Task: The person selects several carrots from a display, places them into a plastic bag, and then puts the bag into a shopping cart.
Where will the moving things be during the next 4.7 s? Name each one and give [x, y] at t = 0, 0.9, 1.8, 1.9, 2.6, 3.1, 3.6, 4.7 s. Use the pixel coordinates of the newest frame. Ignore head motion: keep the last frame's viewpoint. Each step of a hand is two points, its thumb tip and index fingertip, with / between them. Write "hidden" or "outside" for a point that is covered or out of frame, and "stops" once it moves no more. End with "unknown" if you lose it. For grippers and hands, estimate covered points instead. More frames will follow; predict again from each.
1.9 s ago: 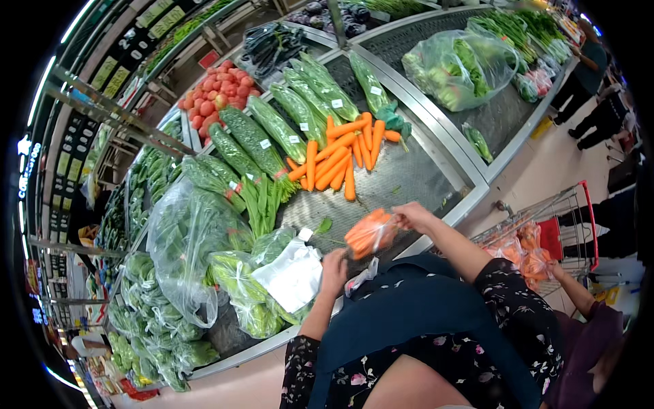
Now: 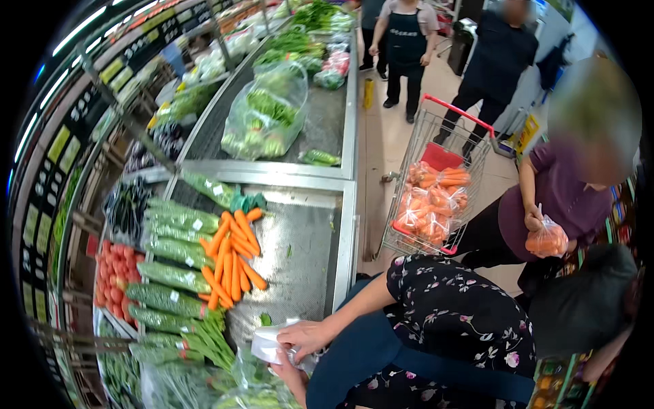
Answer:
clear plastic produce bag: hidden [284, 275] [328, 297] [324, 295] [291, 300] [280, 293] [299, 278] [302, 275]
stack of white plastic bags: [269, 344] [274, 343] [268, 364] stops
left hand: [280, 348]/[275, 343] [270, 366]/[254, 365] [304, 295]/[296, 286] [295, 294]/[288, 293] [251, 314]/[252, 315] [247, 314]/[250, 315] [294, 289]/[288, 289] [272, 304]/[268, 301]
right hand: [298, 356]/[293, 343] [297, 246]/[298, 246] [303, 292]/[301, 290] [306, 289]/[297, 289] [332, 256]/[302, 276] [315, 262]/[302, 271] [297, 277]/[301, 277] [329, 229]/[328, 225]

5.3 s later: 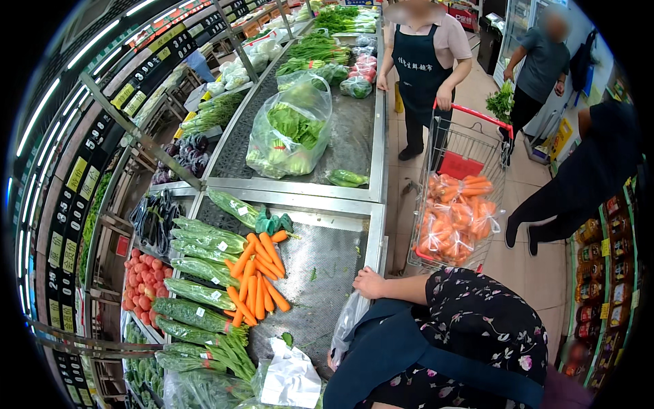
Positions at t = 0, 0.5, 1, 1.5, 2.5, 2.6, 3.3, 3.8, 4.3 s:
clear plastic produce bag: [347, 322] [348, 318] [347, 320] [350, 313] [351, 300] [352, 300] [352, 308] [352, 321] [356, 321]
right hand: [365, 289]/[364, 286] [364, 291]/[363, 284] [363, 290]/[361, 285] [363, 288]/[362, 286] [363, 271]/[363, 269] [362, 270]/[363, 269] [360, 269]/[359, 267] [312, 258]/[314, 257] [282, 254]/[288, 247]

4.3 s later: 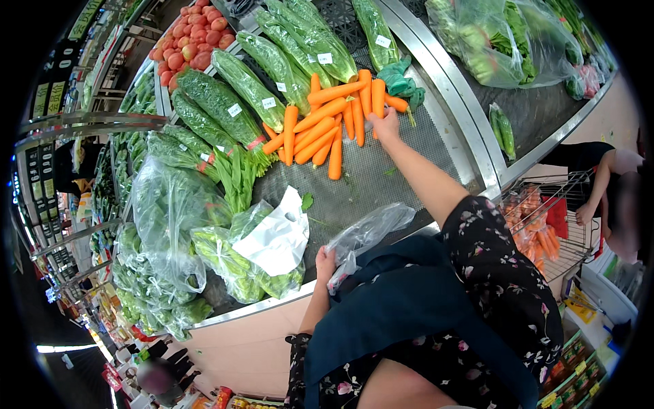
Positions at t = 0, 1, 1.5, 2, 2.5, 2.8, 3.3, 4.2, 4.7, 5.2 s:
clear plastic produce bag: [370, 231] [376, 222] [369, 233] [369, 233] [362, 214] [364, 212] [363, 211] [364, 217] [367, 236] [369, 233]
pair of carrots: [377, 102] [356, 228] [367, 230] stops
orange carrot: [365, 92] [365, 92] [365, 92] [365, 92] [365, 92] [365, 92] [365, 92] [365, 92] [432, 196] [386, 111]
left hand: [332, 247]/[333, 248] [333, 228]/[336, 226] [321, 249]/[322, 250] [312, 240]/[317, 240] [340, 242]/[340, 244] [339, 239]/[339, 242] [340, 237]/[340, 240] [334, 238]/[337, 240] [322, 244]/[332, 242] [331, 251]/[339, 246]
right hand: [368, 114]/[379, 112] [377, 222]/[369, 215] [398, 221]/[396, 216] [384, 231]/[382, 218] [405, 239]/[404, 225] [406, 242]/[406, 225] [406, 241]/[405, 224] [408, 233]/[410, 222] [435, 192]/[432, 181] [398, 129]/[398, 114]

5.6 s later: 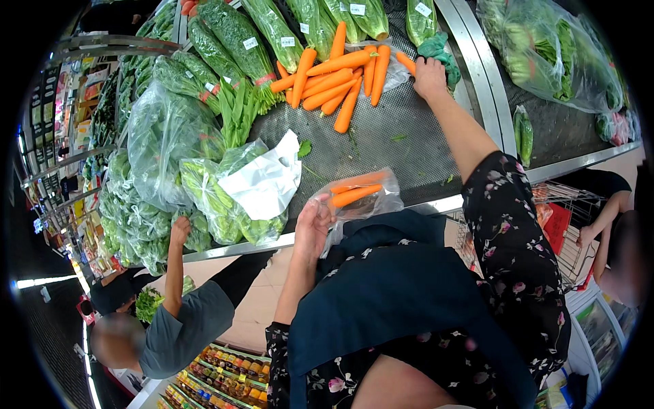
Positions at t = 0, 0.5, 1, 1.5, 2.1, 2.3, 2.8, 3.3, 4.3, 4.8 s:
orange carrot: [419, 70] [352, 185] [344, 195] [362, 208] hidden hidden hidden hidden hidden hidden
orange carrot: [407, 63] [340, 186] [340, 183] [356, 200] hidden hidden hidden hidden hidden hidden
left hand: [313, 200]/[326, 196] [313, 190]/[326, 180] [302, 192]/[311, 179] [310, 189]/[316, 185] [322, 198]/[325, 200] stops
right hand: [420, 80]/[421, 65] [350, 197]/[344, 177] [354, 197]/[353, 183] [386, 207]/[386, 201] [381, 212]/[384, 213] stops

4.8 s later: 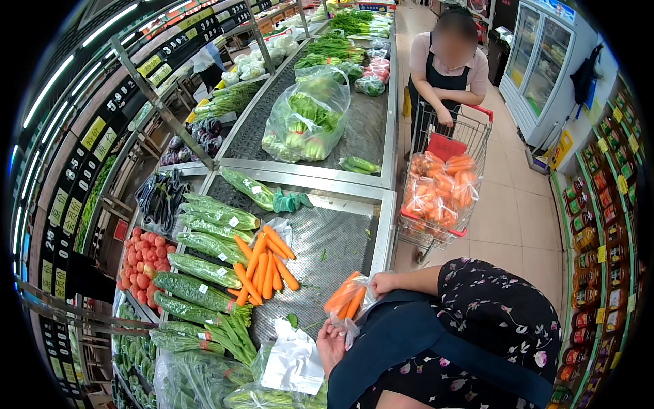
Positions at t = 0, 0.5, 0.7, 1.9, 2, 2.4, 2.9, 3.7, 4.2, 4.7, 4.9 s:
clear plastic produce bag: [348, 298] [349, 297] [348, 298] [342, 297] [340, 293] [338, 289] [335, 285] [335, 288] [348, 292] [348, 294] [330, 310]
pair of carrots: [278, 242] [278, 242] [278, 242] [278, 242] [278, 242] [277, 242] [283, 246] [325, 298] [341, 301] [344, 294] hidden
left hand: [326, 323]/[329, 322] [326, 323]/[328, 322] [325, 324]/[329, 322] [325, 321]/[330, 315] [325, 319]/[330, 312] [333, 319]/[334, 312] [327, 313]/[329, 307] [314, 317]/[321, 304] [320, 321]/[326, 306] [319, 319]/[321, 307] [313, 322]/[312, 307]
right hand: [376, 296]/[376, 295] [375, 297]/[376, 296] [375, 298]/[377, 296] [342, 273]/[341, 271] [325, 264]/[325, 263] [283, 250]/[283, 236] [284, 243]/[277, 241] [335, 293]/[321, 290] [355, 290]/[345, 288] [351, 273]/[349, 274] [325, 297]/[320, 302]

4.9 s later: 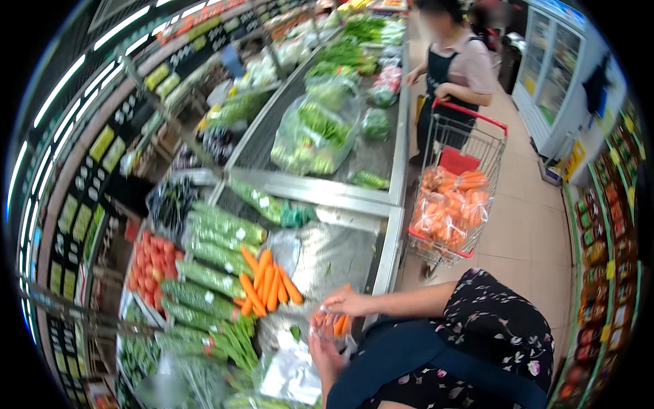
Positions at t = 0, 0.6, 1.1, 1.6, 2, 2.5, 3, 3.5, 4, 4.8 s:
clear plastic produce bag: [332, 323] [346, 317] [346, 313] [346, 307] [345, 310] [344, 310] [348, 312] [442, 195] [475, 215] [475, 215]
stack of white plastic bags: [290, 374] [290, 374] [290, 374] [290, 374] [290, 374] [290, 374] [290, 374] [288, 367] [294, 366] [325, 315]
left hand: [314, 333]/[315, 318] [335, 331]/[335, 326] [345, 346]/[343, 341] [321, 323]/[325, 311] [340, 327]/[340, 329] [317, 322]/[328, 310] [344, 347]/[342, 339] [320, 371]/[314, 363] [290, 383]/[281, 395] [318, 335]/[316, 329]
right hand: [329, 310]/[323, 315] [332, 326]/[334, 319] [346, 283]/[346, 286] [334, 326]/[336, 328] [350, 282]/[349, 285] [334, 321]/[333, 324] [345, 289]/[347, 291] [436, 192]/[436, 189] [367, 283]/[365, 283] [327, 340]/[326, 332]

